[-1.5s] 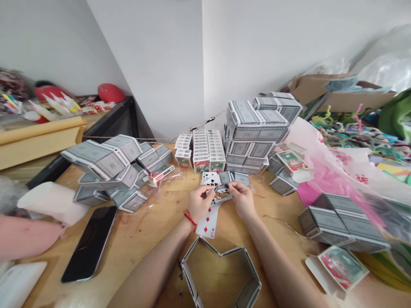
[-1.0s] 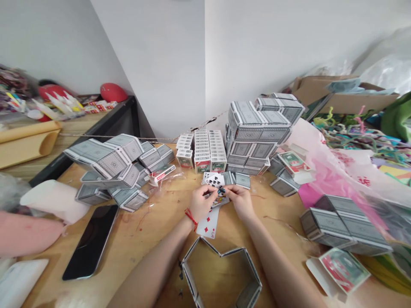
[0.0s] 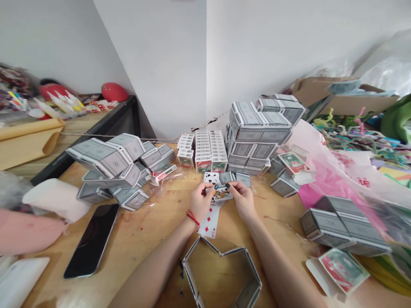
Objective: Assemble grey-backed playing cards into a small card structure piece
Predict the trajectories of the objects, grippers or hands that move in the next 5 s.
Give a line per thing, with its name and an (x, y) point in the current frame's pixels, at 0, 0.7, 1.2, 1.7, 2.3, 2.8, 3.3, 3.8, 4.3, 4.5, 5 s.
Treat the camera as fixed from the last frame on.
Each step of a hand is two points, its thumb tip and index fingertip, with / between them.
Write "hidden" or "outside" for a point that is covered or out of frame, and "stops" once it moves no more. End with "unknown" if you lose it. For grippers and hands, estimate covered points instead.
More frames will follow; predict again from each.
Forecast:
left hand: (214, 189)/(214, 188) (214, 192)/(214, 197) (217, 191)/(216, 197) (210, 183)/(211, 180) (215, 187)/(216, 181) (215, 188)/(216, 183) (212, 187)/(213, 177) (212, 188)/(214, 179) stops
right hand: (228, 186)/(227, 187) (224, 189)/(225, 193) (228, 187)/(228, 194) (225, 188)/(225, 189) (225, 187)/(223, 185) (227, 186)/(228, 185) (226, 191)/(225, 177) (226, 190)/(224, 178) (225, 189)/(224, 179) stops

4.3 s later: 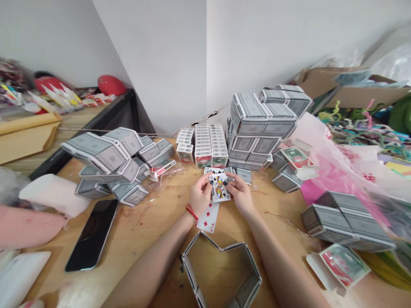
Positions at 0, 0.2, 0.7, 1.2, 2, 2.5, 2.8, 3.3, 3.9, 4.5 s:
queen of spades playing card: (220, 187) (220, 187) (220, 188) (219, 192) (219, 191) (219, 191) (219, 192) (219, 194) (214, 198) (205, 204)
left hand: (212, 183)/(214, 175) (212, 184)/(214, 175) (213, 184)/(214, 176) (212, 185)/(213, 180) (212, 184)/(213, 179) (214, 187)/(216, 176) (213, 186)/(216, 182) (212, 187)/(216, 184) (210, 186)/(211, 192) (209, 191)/(210, 195)
right hand: (225, 185)/(224, 175) (225, 184)/(224, 175) (225, 184)/(226, 177) (224, 184)/(226, 181) (224, 186)/(223, 182) (225, 185)/(224, 181) (224, 185)/(223, 182) (225, 187)/(224, 185) (224, 186)/(222, 189) (214, 197)/(214, 200)

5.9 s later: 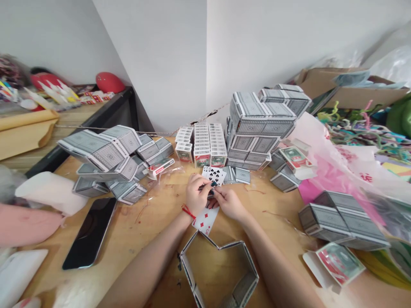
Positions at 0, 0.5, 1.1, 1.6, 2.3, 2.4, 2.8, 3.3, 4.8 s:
queen of spades playing card: (211, 193) (211, 196) (215, 199) (216, 200) (215, 195) (214, 194) (215, 189) stops
left hand: (211, 184)/(211, 189) (211, 183)/(207, 192) (216, 188)/(214, 194) (217, 190)/(217, 193) (213, 187)/(212, 191) (212, 185)/(211, 191) (208, 181)/(209, 183) (213, 182)/(210, 186) (214, 186)/(219, 185)
right hand: (211, 191)/(209, 198) (213, 194)/(212, 205) (213, 195)/(216, 209) (217, 192)/(219, 206) (216, 191)/(220, 202) (214, 191)/(221, 202) (223, 185)/(217, 183) (221, 187)/(219, 189) (224, 185)/(223, 184)

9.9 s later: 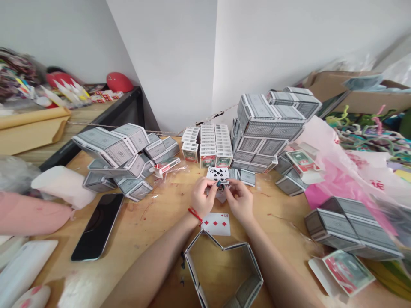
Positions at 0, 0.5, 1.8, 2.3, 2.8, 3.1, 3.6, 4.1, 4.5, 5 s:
left hand: (216, 185)/(217, 187) (218, 184)/(220, 185) (215, 182)/(218, 183) (217, 183)/(220, 179) (213, 186)/(217, 176) (218, 187)/(222, 182) (220, 189)/(228, 182) (218, 189)/(227, 180) (216, 186)/(219, 176) (216, 185)/(220, 176)
right hand: (226, 188)/(227, 183) (229, 191)/(226, 182) (227, 192)/(220, 187) (227, 185)/(225, 187) (231, 186)/(227, 186) (231, 187)/(226, 185) (237, 186)/(229, 184) (235, 185)/(231, 184) (226, 186)/(228, 180) (225, 186)/(226, 184)

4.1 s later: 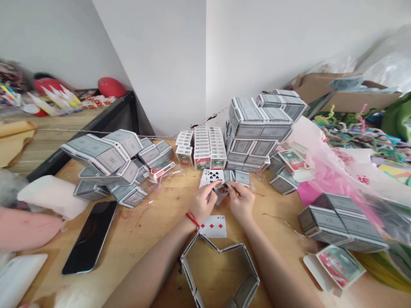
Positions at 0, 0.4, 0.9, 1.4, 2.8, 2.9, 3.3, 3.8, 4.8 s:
left hand: (213, 192)/(221, 182) (211, 188)/(214, 178) (211, 188)/(215, 179) (212, 188)/(217, 186) (215, 189)/(215, 186) (218, 193)/(216, 183) (213, 188)/(214, 181) (212, 186)/(212, 186) (219, 192)/(217, 187)
right hand: (230, 187)/(226, 186) (221, 188)/(223, 182) (220, 189)/(221, 187) (224, 185)/(220, 188) stops

